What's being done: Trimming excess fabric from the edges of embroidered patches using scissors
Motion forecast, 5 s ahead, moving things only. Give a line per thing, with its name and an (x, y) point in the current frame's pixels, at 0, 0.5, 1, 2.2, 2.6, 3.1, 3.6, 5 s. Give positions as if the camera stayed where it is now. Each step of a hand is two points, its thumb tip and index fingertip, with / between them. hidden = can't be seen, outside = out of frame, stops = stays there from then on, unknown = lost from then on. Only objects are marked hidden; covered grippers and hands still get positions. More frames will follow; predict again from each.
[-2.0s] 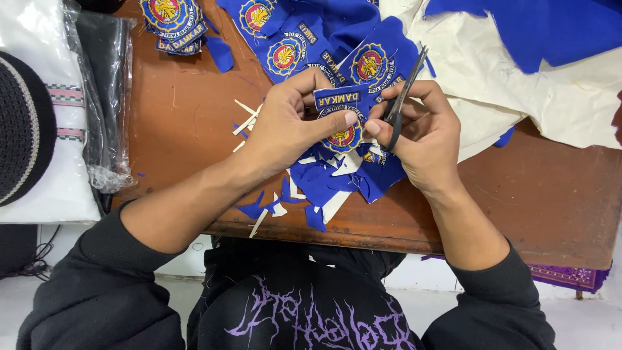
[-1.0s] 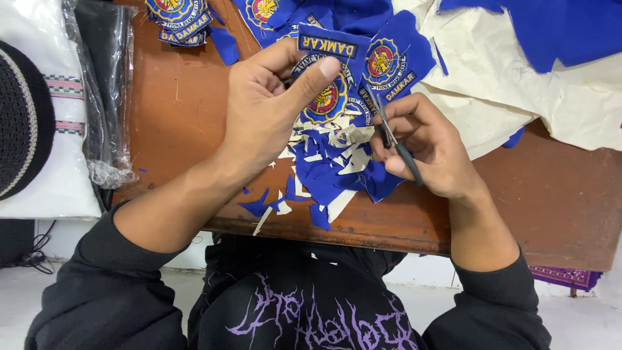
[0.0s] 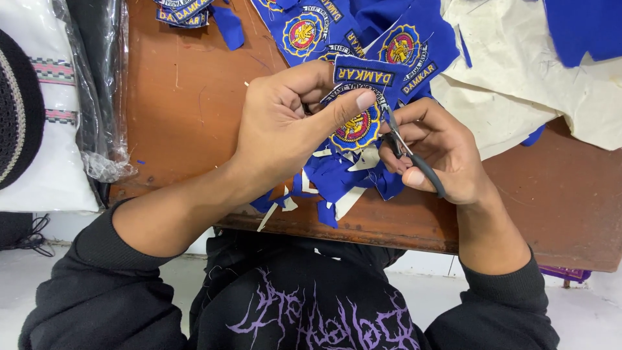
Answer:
black-handled scissors: (401, 146) (400, 145) (398, 142) (394, 138) stops
left hand: (369, 97)/(356, 106) (367, 95)/(333, 119) (365, 92)/(361, 96) (361, 88)/(360, 92) (364, 91)/(301, 119) (363, 89)/(339, 114) (363, 86)/(301, 117) (364, 93)/(319, 129)

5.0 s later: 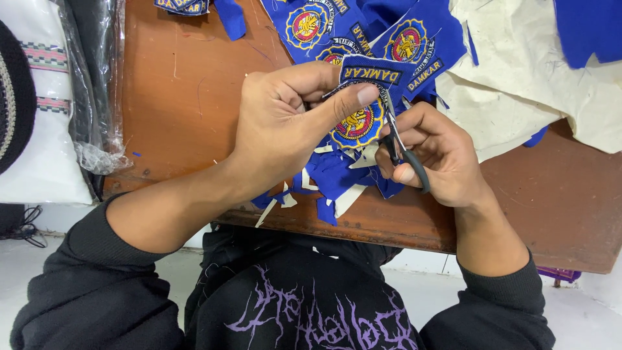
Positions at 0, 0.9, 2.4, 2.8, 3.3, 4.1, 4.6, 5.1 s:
blue DAMKAR embroidered patch: (363, 103) (358, 91) (362, 116) (367, 128) (357, 103) (356, 107) (361, 110) (360, 112)
black-handled scissors: (397, 140) (427, 105) (429, 108) (429, 110) (422, 111) (403, 142) stops
left hand: (372, 88)/(325, 125) (365, 85)/(347, 69) (385, 107)/(377, 103) (389, 118)/(384, 112) (373, 89)/(363, 85) (376, 102)/(368, 84) (381, 105)/(360, 87) (382, 106)/(364, 91)
right hand: (396, 175)/(391, 139) (394, 129)/(415, 94) (396, 122)/(419, 92) (392, 128)/(417, 97) (393, 134)/(411, 95) (397, 167)/(386, 129) (392, 160)/(389, 124) (398, 167)/(388, 131)

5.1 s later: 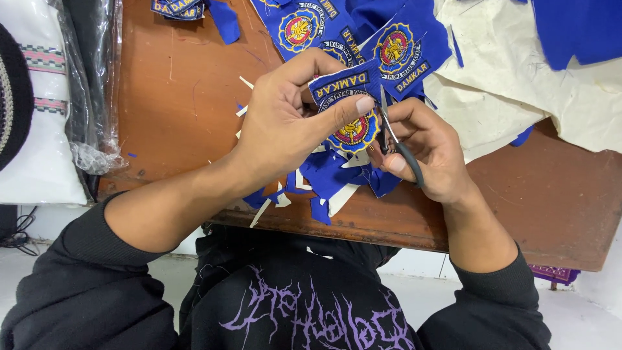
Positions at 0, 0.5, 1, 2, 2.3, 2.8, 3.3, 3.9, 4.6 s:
left hand: (369, 102)/(352, 88) (368, 97)/(349, 90) (367, 99)/(347, 93) (366, 97)/(344, 90) (370, 109)/(368, 78) (366, 98)/(365, 80) (362, 99)/(363, 92) (364, 100)/(368, 95) (365, 101)/(367, 103)

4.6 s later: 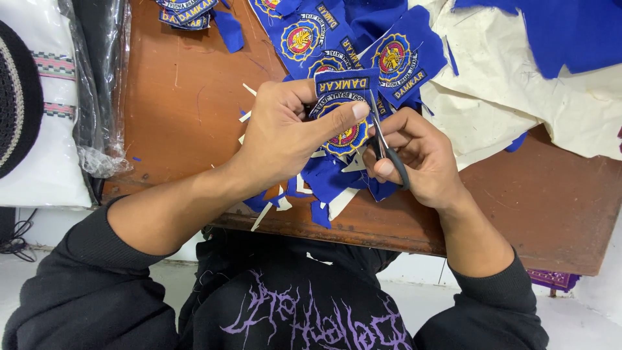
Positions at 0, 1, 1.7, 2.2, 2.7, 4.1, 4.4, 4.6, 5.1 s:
left hand: (365, 106)/(366, 109) (354, 95)/(345, 119) (360, 103)/(357, 108) (359, 104)/(322, 130) (359, 102)/(350, 118) (361, 108)/(312, 133) (363, 111)/(337, 135) (363, 110)/(334, 135) (360, 102)/(299, 125)

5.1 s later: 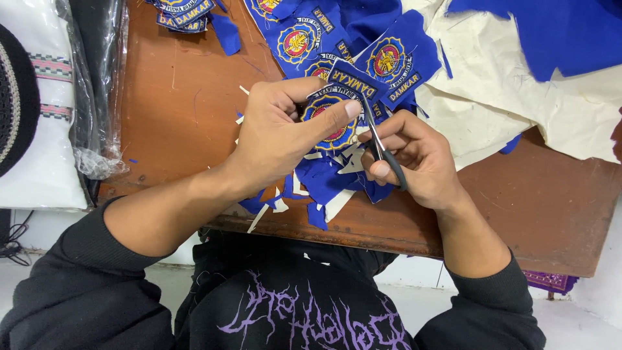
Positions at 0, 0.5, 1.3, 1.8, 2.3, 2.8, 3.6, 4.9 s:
left hand: (355, 103)/(295, 126) (357, 106)/(290, 123) (358, 109)/(299, 131) (358, 110)/(295, 130) (358, 108)/(293, 128) (355, 103)/(307, 129) (356, 106)/(302, 132) (361, 111)/(307, 138)

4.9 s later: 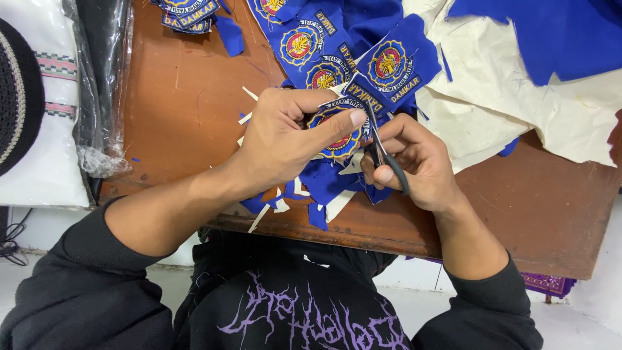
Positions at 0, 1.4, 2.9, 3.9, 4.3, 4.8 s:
blue DAMKAR embroidered patch: (345, 118) (352, 123) (357, 138) (358, 147) (359, 146) (360, 140)
black-handled scissors: (379, 146) (382, 148) (384, 151) (390, 160) stops
left hand: (363, 112)/(309, 137) (358, 109)/(337, 129) (358, 120)/(329, 143) (362, 129)/(342, 144) (362, 126)/(339, 146) (364, 123)/(368, 134)

